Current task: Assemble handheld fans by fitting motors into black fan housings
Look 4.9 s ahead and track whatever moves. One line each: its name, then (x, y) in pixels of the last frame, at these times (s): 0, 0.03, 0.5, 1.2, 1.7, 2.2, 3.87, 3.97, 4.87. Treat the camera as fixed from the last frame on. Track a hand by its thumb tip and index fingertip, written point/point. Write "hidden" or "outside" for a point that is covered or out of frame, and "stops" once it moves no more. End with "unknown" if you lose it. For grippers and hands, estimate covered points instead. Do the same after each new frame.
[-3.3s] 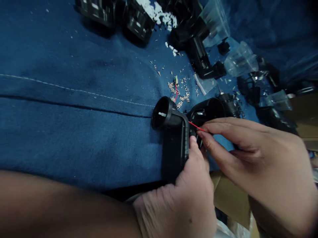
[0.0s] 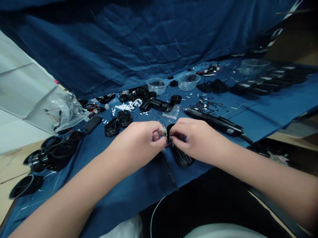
black fan housing shell: (180, 152) (180, 152) (177, 140) (179, 144) stops
small circuit board with red wires: (163, 133) (163, 133) (175, 140) (187, 147) (191, 150) (191, 147) hidden (190, 139) (189, 137)
left hand: (164, 138)/(157, 143) (164, 139)/(158, 143) (195, 177)/(195, 160) (197, 181)/(194, 160) (199, 184)/(195, 160) (202, 191)/(197, 160) (200, 188)/(198, 162) (200, 188)/(198, 161) (202, 188)/(198, 165)
right hand: (174, 137)/(172, 139) (175, 136)/(173, 139) (183, 137)/(178, 140) (187, 143)/(184, 145) (186, 146)/(184, 147) (186, 147)/(185, 147) unknown

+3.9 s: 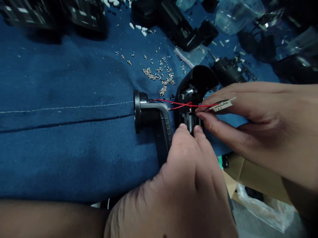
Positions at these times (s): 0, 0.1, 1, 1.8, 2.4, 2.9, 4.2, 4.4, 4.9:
black fan housing shell: (190, 111) (190, 110) (190, 111) (188, 111) (184, 113) stops
small circuit board with red wires: hidden (222, 108) (220, 104) (212, 96) (204, 100) (204, 85) (189, 87) (189, 87) (197, 83)
left hand: (209, 193)/(216, 150) (211, 193)/(217, 149) (201, 183)/(207, 151) (209, 181)/(211, 143) (196, 176)/(205, 144) (199, 177)/(206, 145) (194, 177)/(202, 147) (200, 172)/(205, 142) (188, 78)/(172, 84)

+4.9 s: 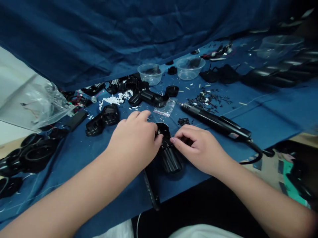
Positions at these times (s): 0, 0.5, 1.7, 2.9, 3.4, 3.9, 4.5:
black fan housing shell: (168, 151) (169, 155) (169, 155) (167, 165) (166, 166) (167, 169) (171, 158)
small circuit board with red wires: (163, 134) (164, 133) (167, 142) (167, 142) (170, 144) (169, 145) (174, 151)
left hand: (159, 132)/(154, 135) (160, 137)/(162, 140) (166, 142)/(170, 146) (167, 142)/(166, 150) (168, 145)/(167, 148) (166, 151)/(171, 150) (168, 157)/(163, 156)
right hand: (172, 138)/(177, 145) (176, 135)/(172, 133) (172, 141)/(167, 143) unknown

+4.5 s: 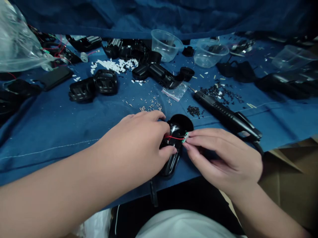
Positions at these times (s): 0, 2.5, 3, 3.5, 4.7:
black fan housing shell: (174, 145) hidden (186, 127) (181, 138) (180, 138)
small circuit board with red wires: (186, 138) hidden hidden (179, 139) (177, 139)
right hand: (188, 145)/(187, 144) (184, 149)/(180, 146) (184, 148)/(180, 143) (184, 150)/(180, 144) (187, 151)/(179, 142)

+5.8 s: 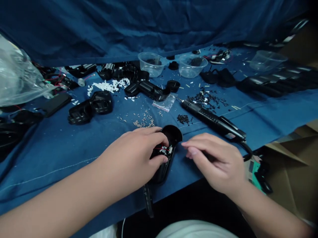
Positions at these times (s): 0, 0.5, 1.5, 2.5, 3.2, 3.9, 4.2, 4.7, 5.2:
black fan housing shell: (166, 152) (164, 153) (160, 160) (157, 171) (160, 166) (164, 164) (159, 167) (161, 170) (165, 164)
motor in black front cover with handle: (149, 198) (148, 198) (142, 220) (135, 184) (132, 171) (131, 176) (138, 179) (148, 180) (156, 166)
left hand: (164, 155)/(168, 150) (162, 158)/(169, 152) (153, 173)/(166, 160) (153, 159)/(152, 139) (133, 167)/(138, 137) (126, 175)/(130, 157) (134, 176)/(137, 159) (145, 170)/(152, 139) (146, 162)/(152, 128)
right hand: (190, 149)/(182, 147) (179, 143)/(168, 128) (165, 156)/(157, 135) (160, 163)/(148, 137) (166, 160)/(152, 133) (165, 160)/(153, 135) (161, 170)/(150, 137) (164, 167)/(151, 136) (167, 155)/(153, 132)

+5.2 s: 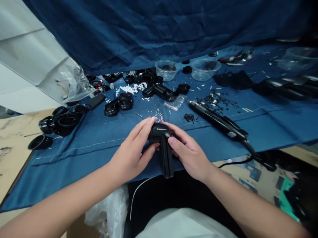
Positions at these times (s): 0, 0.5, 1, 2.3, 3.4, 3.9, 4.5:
black fan housing shell: (167, 147) (190, 139) (188, 136) (184, 139) (176, 145) (175, 147) (175, 151)
motor in black front cover with handle: (159, 143) (185, 135) (186, 130) (182, 133) (162, 134) (163, 133) (168, 126)
left hand: (154, 143)/(158, 118) (187, 133)/(187, 104) (188, 129)/(186, 101) (189, 135)/(194, 107) (167, 128)/(170, 111) (168, 129)/(173, 112) (171, 125)/(170, 111)
right hand: (168, 137)/(161, 124) (205, 122)/(185, 108) (197, 127)/(188, 111) (193, 131)/(189, 113) (186, 133)/(180, 129) (186, 145)/(177, 140) (186, 148)/(177, 143)

